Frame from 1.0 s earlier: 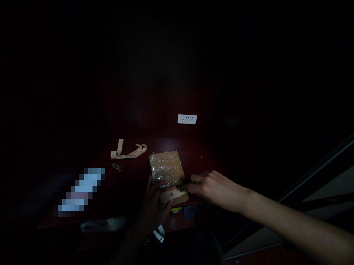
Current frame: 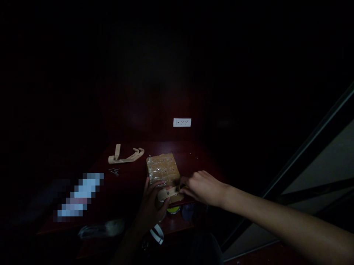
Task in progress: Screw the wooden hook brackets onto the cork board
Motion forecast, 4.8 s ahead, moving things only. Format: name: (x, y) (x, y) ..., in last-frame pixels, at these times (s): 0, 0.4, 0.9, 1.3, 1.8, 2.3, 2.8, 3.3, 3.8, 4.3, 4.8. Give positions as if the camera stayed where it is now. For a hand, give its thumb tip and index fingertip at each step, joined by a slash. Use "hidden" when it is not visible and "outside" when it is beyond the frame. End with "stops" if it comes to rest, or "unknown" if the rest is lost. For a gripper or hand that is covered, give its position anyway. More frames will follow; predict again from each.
plastic-wrapped cork board: (164, 177) (165, 177) (168, 182) (167, 181) (166, 177) (170, 167) (166, 178) stops
wooden hook bracket: (170, 191) (171, 192) (175, 187) (173, 186) (174, 189) (177, 184) (171, 182) stops
yellow and black screwdriver: (181, 186) (189, 184) (194, 170) (190, 167) (195, 168) (206, 169) (191, 165) (183, 173) (180, 173) (178, 173) (175, 169)
left hand: (166, 197)/(168, 187) (166, 197)/(167, 187) (164, 190)/(164, 177) (161, 189)/(163, 175) (164, 197)/(164, 180) (164, 190)/(166, 182) (162, 185)/(161, 174) stops
right hand: (183, 190)/(185, 187) (192, 189)/(188, 183) (195, 173)/(193, 171) (191, 170)/(189, 169) (195, 173)/(195, 170) (203, 174)/(205, 168) (192, 167)/(189, 164) (186, 178)/(181, 176) (184, 176)/(177, 175) (178, 175)/(177, 174) (176, 172)/(172, 170)

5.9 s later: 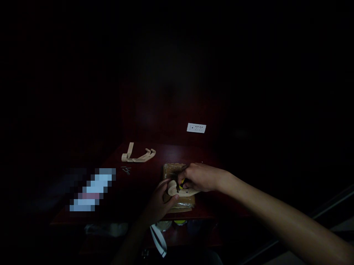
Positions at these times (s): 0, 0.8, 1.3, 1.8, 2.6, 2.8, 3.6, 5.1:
yellow and black screwdriver: (181, 184) (181, 184) (186, 180) (197, 183) (195, 182) (194, 183) (194, 182) (199, 173)
left hand: (176, 195)/(173, 181) (175, 195)/(173, 180) (175, 195)/(174, 181) (174, 197)/(175, 183) (174, 196)/(175, 183) (174, 197)/(175, 182) (175, 196)/(175, 182) (144, 164)/(148, 162)
right hand: (187, 186)/(179, 186) (181, 186)/(182, 184) (181, 185)/(187, 185) (198, 187)/(195, 185) (197, 188)/(193, 188) (197, 187)/(192, 188) (196, 188)/(191, 186) (200, 169)/(197, 177)

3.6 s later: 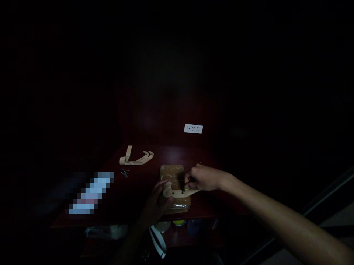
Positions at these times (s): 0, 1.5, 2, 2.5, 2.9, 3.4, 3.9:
wooden hook bracket: hidden (142, 159) (149, 184) (149, 190) (142, 187) (172, 164) (179, 179)
yellow and black screwdriver: (189, 182) (196, 173) (196, 174) (197, 173) (197, 173) (201, 170) (200, 170)
left hand: (171, 197)/(171, 183) (141, 166)/(145, 165) (149, 196)/(150, 193) (146, 179)/(148, 166) (149, 172)/(149, 172) (164, 159)/(162, 161) (170, 177)/(166, 177)
right hand: (190, 187)/(186, 185) (197, 169)/(194, 177) (197, 169)/(194, 176) (198, 169)/(194, 175) (198, 169)/(193, 173) (203, 169)/(199, 169) (195, 171)/(192, 173)

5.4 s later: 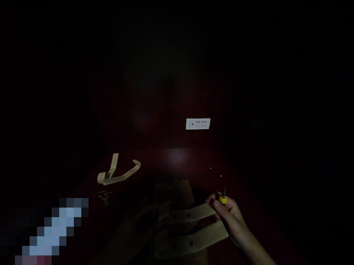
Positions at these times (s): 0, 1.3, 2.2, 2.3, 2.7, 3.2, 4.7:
yellow and black screwdriver: (223, 200) (219, 201) (221, 206) (221, 206) (222, 205) (221, 204) (225, 209)
right hand: (213, 201)/(206, 203) (211, 199)/(199, 202) (210, 199)/(199, 205) (210, 199)/(200, 205) (211, 199)/(200, 204) stops

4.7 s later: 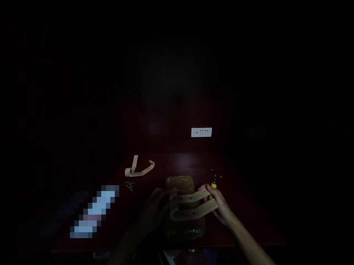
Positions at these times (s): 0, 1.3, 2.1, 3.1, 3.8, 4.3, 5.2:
yellow and black screwdriver: (213, 187) (214, 187) (210, 183) (219, 190) (220, 196) stops
left hand: (169, 201)/(173, 191) (174, 202)/(175, 199) (171, 203)/(175, 198) (172, 203)/(175, 199) (173, 202)/(174, 199) (172, 202)/(175, 200) (124, 187)/(127, 186)
right hand: (208, 186)/(200, 190) (207, 186)/(200, 191) (204, 184)/(202, 186) (217, 187)/(219, 187) (170, 159)/(165, 162) (187, 203)/(182, 201) (187, 204)/(183, 199)

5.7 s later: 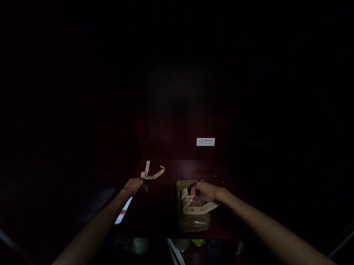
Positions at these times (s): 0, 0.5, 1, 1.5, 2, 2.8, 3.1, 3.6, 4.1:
small metal screw: hidden hidden (186, 180) (189, 181) (196, 174) (192, 192) (190, 195) hidden hidden
left hand: (143, 185)/(144, 186) (160, 180)/(162, 177) (186, 180)/(186, 178) (188, 178)/(186, 176) (195, 171)/(194, 172) (181, 198)/(182, 189) (182, 200)/(184, 190) (183, 202)/(185, 192) (183, 203)/(186, 193)
right hand: (195, 202)/(191, 198) (195, 203)/(192, 199) (195, 203)/(191, 198) (194, 183)/(191, 179) (202, 177)/(197, 172) (196, 191)/(192, 193) (193, 194)/(190, 197) (192, 196)/(189, 198) (194, 196)/(193, 198)

